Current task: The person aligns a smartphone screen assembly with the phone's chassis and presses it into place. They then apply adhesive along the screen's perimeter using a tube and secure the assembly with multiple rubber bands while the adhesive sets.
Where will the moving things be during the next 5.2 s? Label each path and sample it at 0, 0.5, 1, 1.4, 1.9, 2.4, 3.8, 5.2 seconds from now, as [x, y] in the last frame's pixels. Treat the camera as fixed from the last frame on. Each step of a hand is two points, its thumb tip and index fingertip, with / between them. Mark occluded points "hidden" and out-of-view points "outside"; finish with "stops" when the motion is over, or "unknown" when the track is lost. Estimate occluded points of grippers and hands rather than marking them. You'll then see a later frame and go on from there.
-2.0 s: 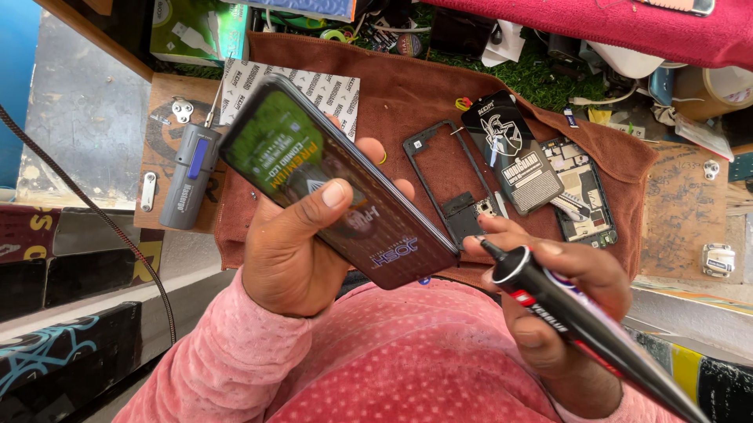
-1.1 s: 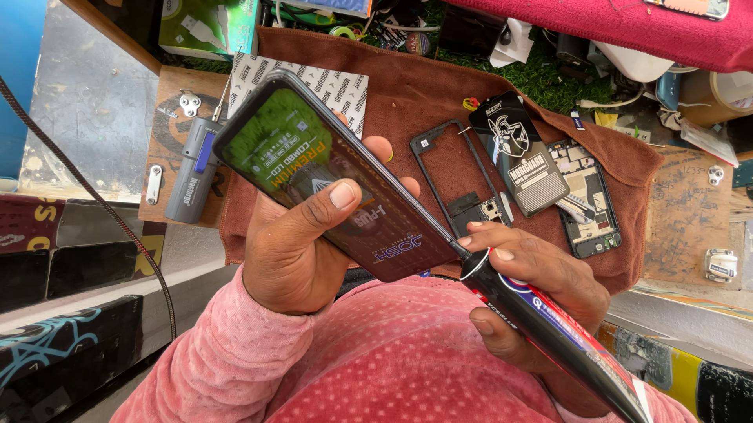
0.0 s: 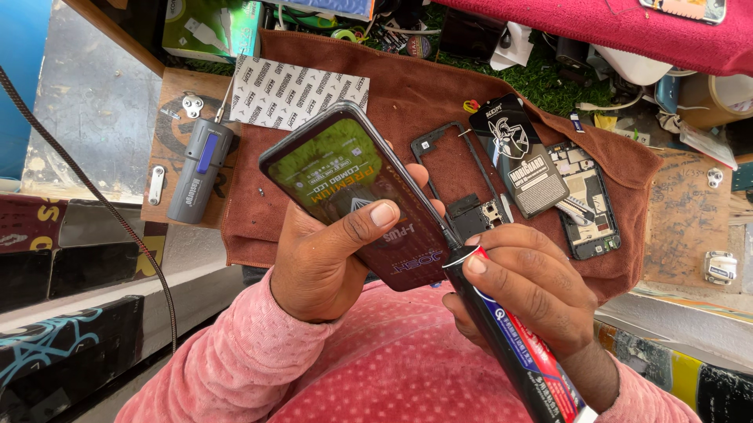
smartphone with printed screen film: [359, 195] [368, 208] [376, 217] [378, 220] [382, 223] [386, 228] [382, 210] [416, 217]
black and red glue tube: [515, 333] [511, 330] [508, 326] [505, 322] [496, 317] [495, 309] [558, 296] [611, 252]
left hand: [387, 211]/[389, 162] [403, 224]/[411, 180] [415, 235]/[420, 189] [416, 239]/[425, 193] [418, 244]/[426, 197] [418, 249]/[419, 195] [409, 227]/[413, 176] [416, 220]/[419, 200]
right hand: [444, 296]/[473, 259] [436, 287]/[464, 252] [434, 284]/[463, 246] [433, 279]/[463, 243] [425, 271]/[450, 245] [426, 265]/[451, 238] [503, 268]/[571, 210] [538, 250]/[533, 187]

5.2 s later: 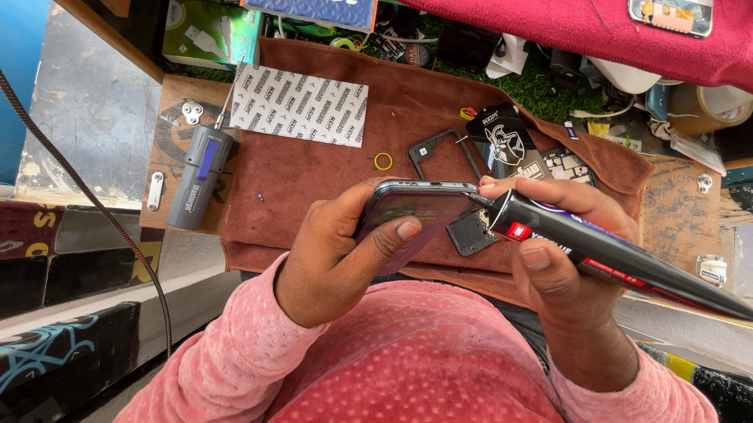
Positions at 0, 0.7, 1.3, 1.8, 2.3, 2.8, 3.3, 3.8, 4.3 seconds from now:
black and red glue tube: [606, 255] [550, 301] [619, 274] [564, 195] [600, 240] [589, 232] [588, 239] [595, 241] [547, 204]
left hand: [414, 224]/[416, 204] [416, 231]/[432, 210] [419, 235]/[429, 216] [407, 226]/[423, 206] [407, 219]/[413, 197] [412, 222]/[414, 198] [412, 221]/[414, 199] [408, 219]/[410, 198] [416, 229]/[420, 200]
right hand: [534, 254]/[528, 190] [454, 281]/[480, 221] [523, 252]/[556, 179] [514, 183]/[517, 121] [572, 239]/[528, 193] [550, 225]/[513, 179] [536, 232]/[508, 182] [544, 229]/[520, 184] [475, 195]/[532, 118]

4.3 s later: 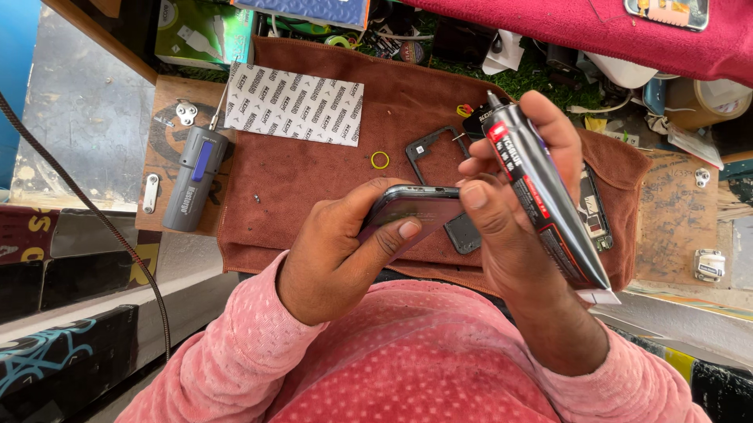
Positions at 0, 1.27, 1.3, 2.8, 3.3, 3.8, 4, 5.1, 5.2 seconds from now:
smartphone with printed screen film: [412, 221] [344, 188] [347, 193] [323, 149] [330, 174] [310, 183] [311, 191] [332, 193] [334, 193]
black and red glue tube: [547, 200] [554, 179] [553, 176] [634, 328] [573, 350] [582, 349] [616, 358] [577, 368] [568, 366]
left hand: [414, 227]/[418, 198] [344, 218]/[343, 152] [347, 221]/[346, 156] [342, 194]/[322, 96] [366, 223]/[333, 120] [361, 235]/[324, 140] [361, 244]/[332, 152] [376, 258]/[372, 164] [378, 259]/[377, 166]
right hand: [474, 192]/[531, 113] [510, 178]/[542, 136] [509, 177]/[541, 135] [562, 328]/[601, 229] [484, 313]/[554, 251] [489, 313]/[537, 240] [510, 323]/[535, 238] [461, 320]/[478, 283] [459, 318]/[472, 283]

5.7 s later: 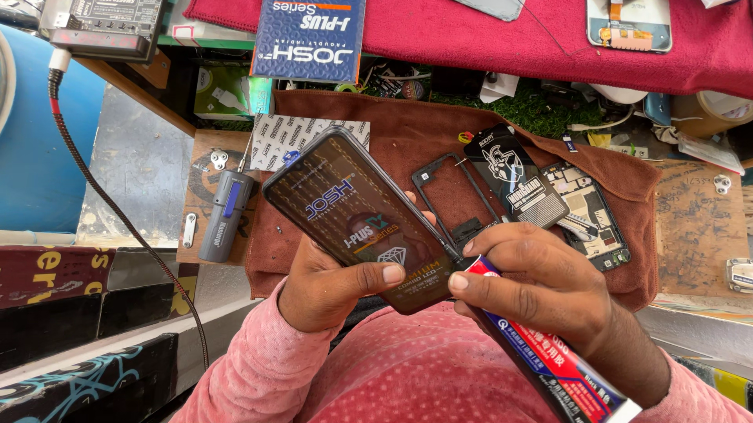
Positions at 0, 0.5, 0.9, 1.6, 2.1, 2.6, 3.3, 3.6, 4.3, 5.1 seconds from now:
smartphone with printed screen film: [360, 221] [372, 228] [381, 236] [389, 243] [395, 249] [402, 258] [397, 235] [401, 246] [404, 250] [411, 248]
black and red glue tube: [544, 347] [545, 344] [540, 340] [529, 334] [528, 331] [535, 327] [565, 304] [606, 262] [598, 267] [600, 267]
left hand: [398, 273]/[400, 200] [409, 282]/[418, 217] [415, 291]/[428, 226] [418, 294]/[429, 246] [418, 299]/[430, 250] [418, 308]/[435, 251] [406, 262]/[419, 208] [413, 260]/[434, 225] [416, 268]/[438, 239] [425, 267]/[437, 258]
right hand: [454, 310]/[454, 280] [452, 305]/[454, 276] [450, 305]/[454, 271] [442, 295]/[443, 263] [440, 292]/[442, 260] [445, 292]/[444, 257] [500, 275]/[550, 208] [530, 269]/[543, 196] [510, 266]/[527, 202] [505, 267]/[518, 199]

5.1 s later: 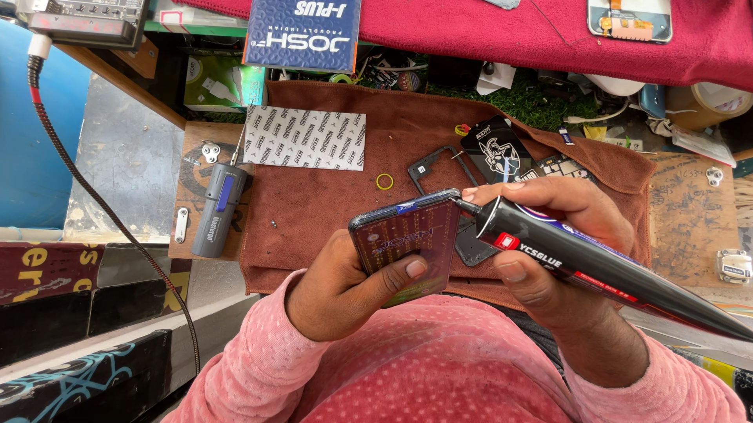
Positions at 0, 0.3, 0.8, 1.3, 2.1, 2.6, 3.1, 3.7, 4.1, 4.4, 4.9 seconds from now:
smartphone with printed screen film: [407, 247] [410, 245] [323, 195] [304, 201] stops
black and red glue tube: [600, 267] [592, 266] [499, 175] [358, 213] [388, 210] [396, 211] [396, 213] [398, 214] [418, 193] [421, 125] [414, 126]
small black glue cap: hidden hidden [392, 206] [392, 206] [431, 197] [423, 198] [412, 208] [456, 199] [481, 194] [457, 184] [419, 168]
yellow rubber band: [384, 181] [384, 181] [384, 181] [384, 181] [384, 181] [384, 181] [384, 181] [384, 181] [384, 181] [384, 181] [391, 263]
left hand: [420, 265]/[432, 256] [422, 264]/[428, 262] [329, 199]/[330, 178] [380, 226]/[364, 177] [414, 231]/[397, 189] [415, 229]/[403, 188] [416, 230]/[403, 192] [418, 241]/[408, 190] [321, 211]/[285, 170] [326, 210]/[279, 161] [317, 191]/[310, 163]
right hand: [503, 267]/[516, 196] [499, 275]/[503, 193] [503, 184]/[535, 154] [414, 194]/[409, 159] [445, 193]/[441, 180] [438, 196]/[434, 183] [421, 220]/[427, 203] [414, 212]/[442, 210] [448, 178]/[444, 172] [425, 181]/[426, 163] [402, 271]/[412, 264]

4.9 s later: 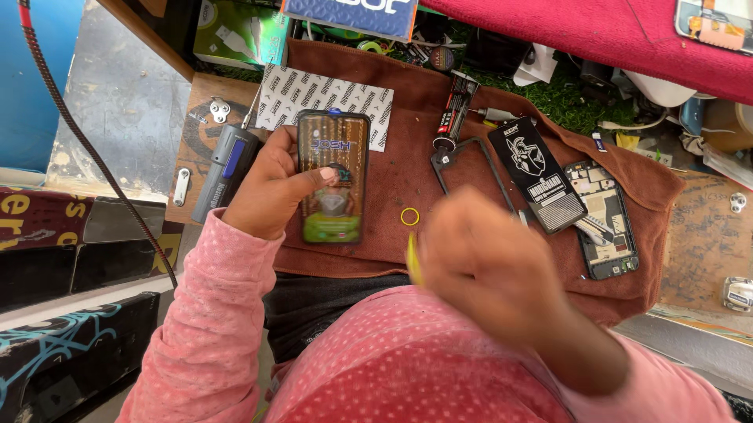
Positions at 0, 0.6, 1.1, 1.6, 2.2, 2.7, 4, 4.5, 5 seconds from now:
smartphone with printed screen film: [333, 177] [405, 214] [459, 233] [425, 223] [460, 240] [435, 220] [406, 197] [458, 269] [446, 227]
yellow rubber band: [414, 258] [471, 245] [527, 232] [499, 234] [452, 225] [512, 161] [383, 136] [449, 185] [435, 181]
yellow rubber band: [409, 216] [409, 216] [409, 216] [409, 216] [409, 216] hidden hidden [598, 250] [499, 179]
left hand: [331, 170]/[325, 139] [373, 185]/[383, 154] [414, 207]/[416, 168] [402, 202]/[400, 165] [432, 249]/[445, 225] [420, 206]/[428, 175] [380, 175]/[409, 168] [423, 220]/[459, 214] [423, 222]/[440, 205]
right hand: [424, 268]/[435, 261] [524, 347]/[528, 317] [499, 280]/[500, 237] [504, 292]/[478, 228] [437, 294]/[441, 189] outside/[694, 169] [416, 237]/[414, 222] [552, 302]/[586, 158] [489, 203]/[486, 163]

